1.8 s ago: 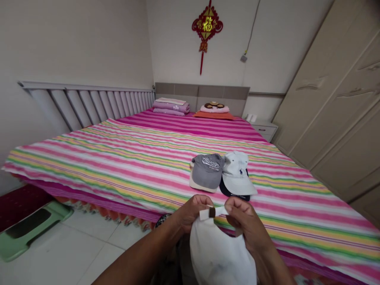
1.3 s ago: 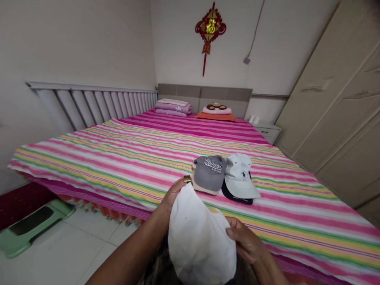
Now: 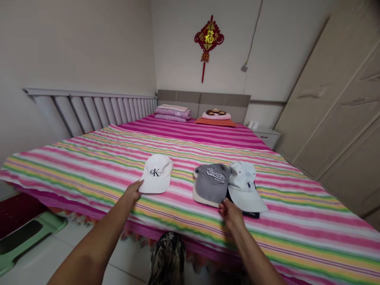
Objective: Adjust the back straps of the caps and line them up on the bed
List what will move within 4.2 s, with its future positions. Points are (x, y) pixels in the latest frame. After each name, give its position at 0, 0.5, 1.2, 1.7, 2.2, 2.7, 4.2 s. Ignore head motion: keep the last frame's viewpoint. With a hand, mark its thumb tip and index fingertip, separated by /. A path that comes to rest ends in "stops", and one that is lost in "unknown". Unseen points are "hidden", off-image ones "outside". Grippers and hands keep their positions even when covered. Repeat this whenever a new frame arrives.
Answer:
gray cap with white lettering: (211, 182) (208, 176) outside hidden outside outside outside
left hand: (147, 179)/(148, 176) (153, 176)/(153, 176) (207, 250)/(215, 237) (227, 243)/(227, 242) (228, 250)/(223, 243) (230, 245)/(231, 249) (230, 253)/(225, 250)
right hand: (224, 197)/(225, 201) (216, 181)/(220, 182) (261, 230)/(244, 227) (245, 251)/(243, 239) (237, 255)/(223, 239) (239, 245)/(235, 253) (239, 256)/(237, 264)

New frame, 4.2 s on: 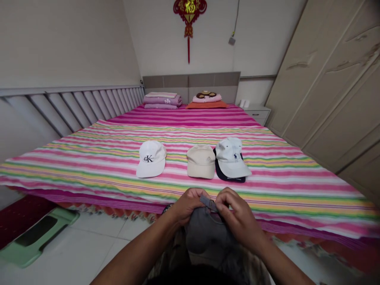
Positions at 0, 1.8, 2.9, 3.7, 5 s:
gray cap with white lettering: (208, 231) (188, 207) (149, 157) stops
beige cap: (201, 161) (201, 161) (201, 161) (206, 207) (210, 232)
left hand: (212, 203)/(209, 202) (169, 222)/(174, 208) (139, 159)/(137, 155) (191, 180)/(199, 175) (209, 197)/(209, 196)
right hand: (217, 202)/(217, 209) (203, 154)/(205, 158) (206, 171)/(209, 172) (236, 195)/(215, 188) (218, 197)/(220, 204)

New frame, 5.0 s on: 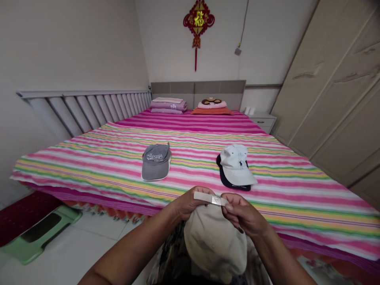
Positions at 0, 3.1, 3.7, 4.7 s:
beige cap: (215, 239) (155, 155) (156, 158) (157, 158)
pale blue polo cap: (236, 165) (236, 165) (235, 163) (212, 186)
left hand: (215, 203)/(215, 202) (143, 165)/(142, 161) (150, 166)/(146, 166) (194, 168)/(200, 161)
right hand: (225, 204)/(227, 211) (234, 188)/(236, 190) (243, 179)/(248, 183) (242, 211)/(228, 206)

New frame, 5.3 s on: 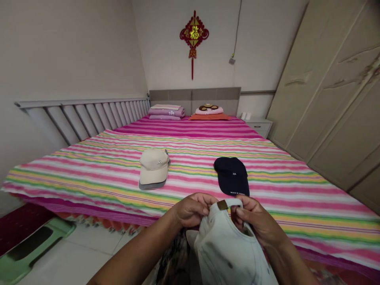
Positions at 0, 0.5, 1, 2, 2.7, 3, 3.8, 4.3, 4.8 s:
pale blue polo cap: (229, 249) (224, 259) (220, 266) (215, 268) (201, 247) (207, 230) (152, 139) (150, 157) (154, 165)
left hand: (206, 213)/(218, 208) (219, 216)/(221, 216) (217, 220)/(221, 217) (211, 220)/(212, 222) (193, 189)/(195, 195) (186, 218)/(193, 223) (137, 152)/(139, 146) (142, 169)/(143, 164) unknown
right hand: (236, 210)/(237, 211) (231, 206)/(233, 218) (226, 212)/(230, 221) (221, 220)/(227, 229) (231, 224)/(229, 229) (235, 198)/(231, 197) (228, 201)/(225, 198) (234, 209)/(233, 205) (240, 196)/(242, 194)

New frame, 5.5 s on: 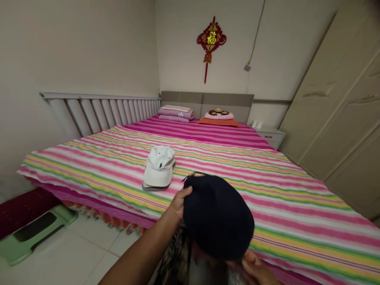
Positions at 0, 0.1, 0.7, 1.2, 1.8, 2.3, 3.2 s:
navy cap: (218, 216) (215, 253) outside outside (213, 274) (215, 268) (178, 149)
left hand: (193, 188)/(200, 189) (202, 212)/(206, 203) (214, 225)/(220, 221) (219, 235)/(224, 230) (199, 210)/(199, 214) (195, 199)/(201, 206) (162, 164)/(164, 157)
right hand: (245, 254)/(235, 241) (261, 254)/(237, 245) (240, 233)/(238, 236) (231, 224)/(235, 235) (243, 213)/(245, 222) (249, 243)/(238, 234) (245, 215)/(230, 207)

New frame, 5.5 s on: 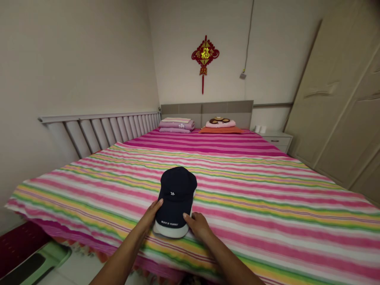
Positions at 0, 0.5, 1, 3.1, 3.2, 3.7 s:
pale blue polo cap: (171, 231) (169, 232) (170, 232) outside stops
navy cap: (176, 195) (175, 195) (174, 194) (172, 205) stops
left hand: (165, 199)/(171, 198) (160, 208)/(163, 206) (158, 208)/(162, 206) (196, 246)/(199, 281) (185, 238)/(191, 264) (161, 226)/(163, 232)
right hand: (184, 213)/(185, 220) (171, 241)/(183, 214) (176, 249)/(183, 221) outside outside outside

